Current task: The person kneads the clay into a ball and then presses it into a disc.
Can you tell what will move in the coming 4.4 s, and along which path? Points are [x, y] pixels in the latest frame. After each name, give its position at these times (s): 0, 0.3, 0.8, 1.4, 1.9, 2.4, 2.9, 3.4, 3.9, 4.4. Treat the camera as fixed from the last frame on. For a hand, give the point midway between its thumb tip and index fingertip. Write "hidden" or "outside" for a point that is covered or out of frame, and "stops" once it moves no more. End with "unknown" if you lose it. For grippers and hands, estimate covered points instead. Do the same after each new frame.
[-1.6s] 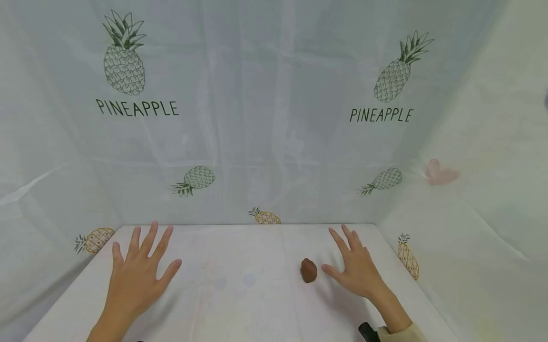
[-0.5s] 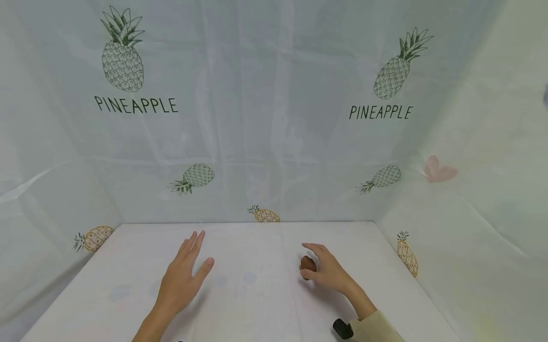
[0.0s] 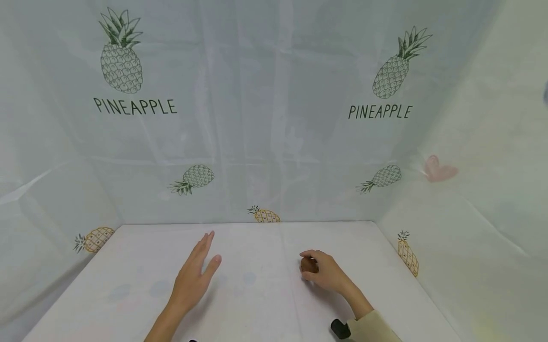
brown clay lump: [309, 268] [309, 268] [308, 268] [307, 269] [296, 259] [279, 248] [258, 242] [251, 239] [250, 241] [255, 244]
left hand: [215, 246] [220, 246] [220, 243] [220, 238] [221, 232] [222, 219] [228, 214] [223, 206] [225, 206] [231, 209]
right hand: [303, 269] [303, 271] [303, 273] [303, 275] [292, 264] [275, 250] [256, 241] [248, 236] [248, 238] [256, 236]

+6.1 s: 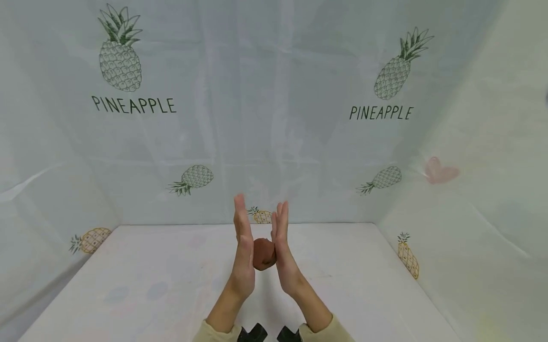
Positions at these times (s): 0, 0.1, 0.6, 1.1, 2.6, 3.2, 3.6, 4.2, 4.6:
brown clay lump: [265, 254] [263, 254] [274, 259] [262, 258] [265, 265] [268, 267] [252, 269] [280, 265] [267, 265]
left hand: [239, 216] [238, 215] [254, 221] [236, 218] [244, 221] [245, 226] [225, 216] [261, 226] [250, 226]
right hand: [287, 217] [286, 219] [302, 216] [286, 220] [290, 221] [293, 215] [282, 223] [320, 209] [290, 215]

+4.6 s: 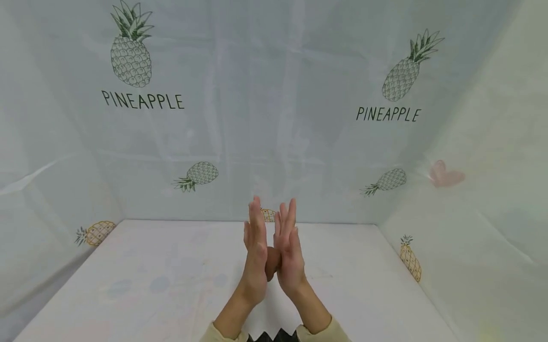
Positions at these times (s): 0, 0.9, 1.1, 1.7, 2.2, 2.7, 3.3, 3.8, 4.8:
brown clay lump: [273, 262] [295, 261] [290, 260] [272, 259] [281, 256] [267, 258] [279, 256] [270, 256] [272, 256]
left hand: [257, 223] [282, 231] [278, 232] [250, 217] [260, 223] [240, 217] [261, 222] [250, 216] [255, 218]
right hand: [296, 214] [330, 206] [320, 208] [307, 215] [316, 211] [295, 217] [312, 211] [295, 215] [294, 213]

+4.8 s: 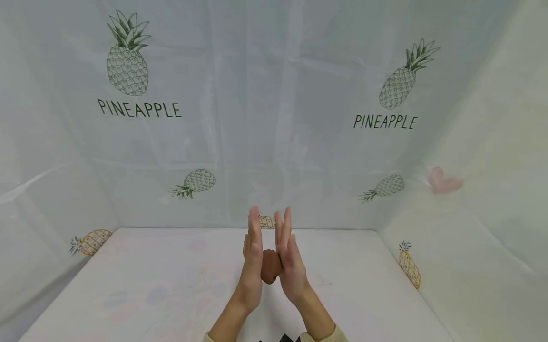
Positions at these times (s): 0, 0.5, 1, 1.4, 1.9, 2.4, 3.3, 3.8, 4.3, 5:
brown clay lump: [271, 266] [254, 266] [280, 270] [262, 271] [266, 269] [284, 271] [253, 274] [275, 272] [262, 276] [281, 273]
left hand: [253, 228] [233, 220] [265, 235] [243, 226] [248, 227] [268, 237] [231, 223] [261, 234] [240, 229] [264, 236]
right hand: [292, 222] [275, 229] [301, 219] [278, 228] [292, 227] [308, 219] [275, 232] [301, 221] [279, 229] [317, 221]

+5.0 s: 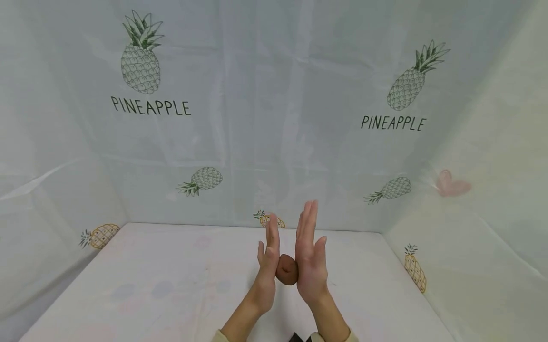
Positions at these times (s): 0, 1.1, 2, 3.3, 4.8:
brown clay lump: [287, 270] [275, 270] [264, 274] [268, 273] [268, 271]
left hand: [271, 233] [257, 227] [242, 221] [250, 224] [247, 224]
right hand: [323, 219] [304, 223] [282, 229] [283, 229] [291, 224]

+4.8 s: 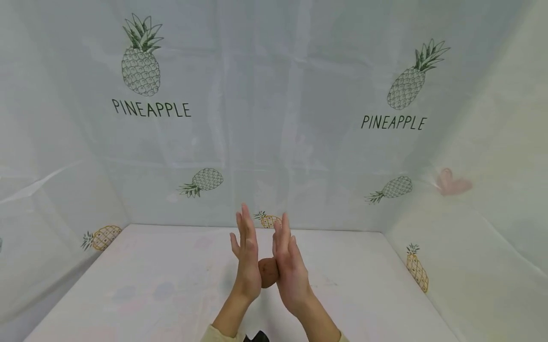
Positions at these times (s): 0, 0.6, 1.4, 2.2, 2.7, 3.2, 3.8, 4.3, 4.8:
brown clay lump: [268, 272] [294, 274] [267, 270] [266, 275] [275, 274] [296, 275] [280, 273] [275, 275] [271, 273]
left hand: [247, 225] [280, 242] [247, 224] [241, 223] [255, 228] [281, 245] [260, 231] [256, 231] [250, 226]
right hand: [291, 225] [314, 217] [292, 225] [282, 231] [299, 223] [315, 218] [308, 221] [292, 225] [294, 224]

